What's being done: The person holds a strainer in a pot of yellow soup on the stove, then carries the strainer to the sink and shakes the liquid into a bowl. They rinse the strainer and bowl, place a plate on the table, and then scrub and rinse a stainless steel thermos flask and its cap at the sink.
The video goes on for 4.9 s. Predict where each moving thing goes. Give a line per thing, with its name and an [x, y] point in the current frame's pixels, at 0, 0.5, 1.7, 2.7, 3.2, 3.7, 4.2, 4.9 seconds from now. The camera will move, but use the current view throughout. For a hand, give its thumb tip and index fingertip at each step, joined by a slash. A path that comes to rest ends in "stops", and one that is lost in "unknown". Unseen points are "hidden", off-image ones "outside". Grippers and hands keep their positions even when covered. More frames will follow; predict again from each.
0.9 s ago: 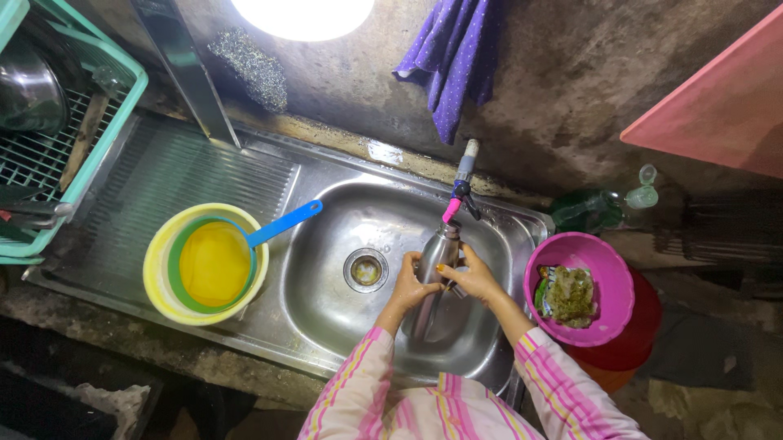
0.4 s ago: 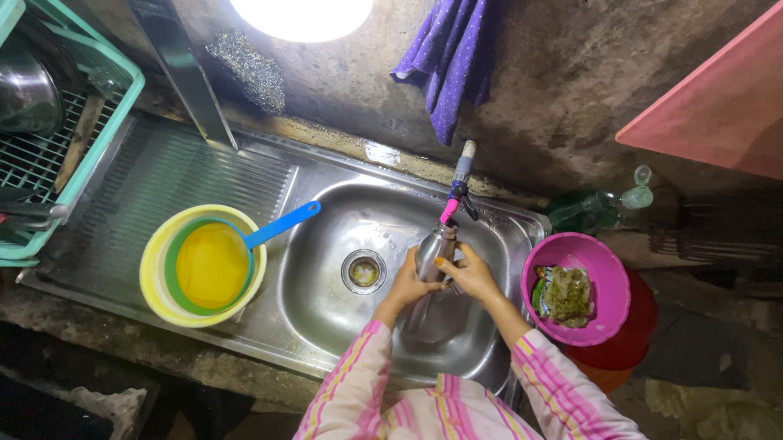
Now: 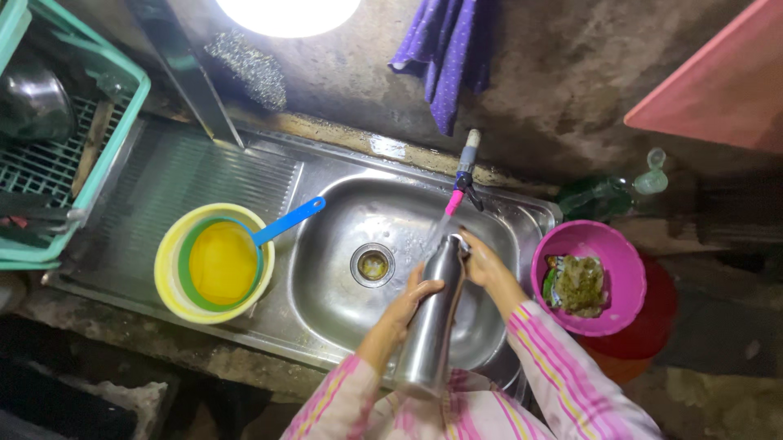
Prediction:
stainless steel thermos flask: [433, 315] [427, 320] [430, 264] [436, 266] [436, 266] [436, 266] [436, 261] [436, 258]
small steel flask cap: [461, 246] hidden [458, 259] [465, 260] [465, 259] [465, 259] [480, 242] [485, 231]
left hand: [439, 285]/[430, 265] [422, 278]/[433, 272] [445, 278]/[419, 238] [453, 279]/[427, 237] stops
right hand: [458, 225]/[447, 233] [430, 231]/[424, 213] [443, 239]/[439, 227] [453, 240]/[450, 226] [453, 239]/[450, 228] [453, 240]/[450, 229] [462, 242]/[478, 227] [480, 229]/[485, 219]

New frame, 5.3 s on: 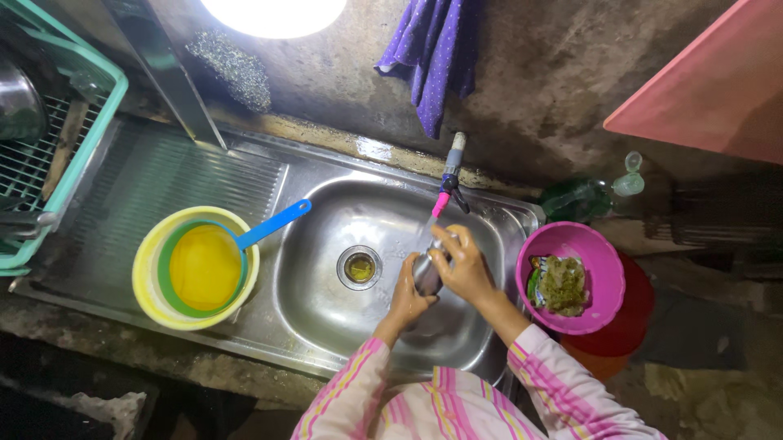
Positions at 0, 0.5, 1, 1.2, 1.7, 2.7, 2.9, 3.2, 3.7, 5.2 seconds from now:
stainless steel thermos flask: [425, 276] [488, 263] [423, 268] [409, 270] [410, 278] [420, 254] [415, 270] [419, 253] [393, 254] [407, 264]
small steel flask cap: [501, 228] [581, 217] hidden hidden hidden [501, 225] [457, 257] [503, 233] [472, 238] [463, 247]
left hand: [439, 300]/[417, 254] [441, 324]/[418, 244] [468, 323]/[450, 262] [437, 314]/[414, 263] [389, 273]/[407, 270] [343, 271]/[348, 255] [373, 270]/[392, 269] [370, 256]/[356, 243] [345, 267]/[324, 241] [359, 264]/[380, 259]
right hand: [435, 255]/[438, 231] [551, 218]/[581, 197] [449, 260]/[450, 249] [452, 246]/[457, 235] [400, 295]/[411, 277] [487, 224]/[503, 207] [434, 267]/[459, 242] [515, 214]/[508, 212] [480, 215]/[473, 214] [440, 252]/[467, 225]

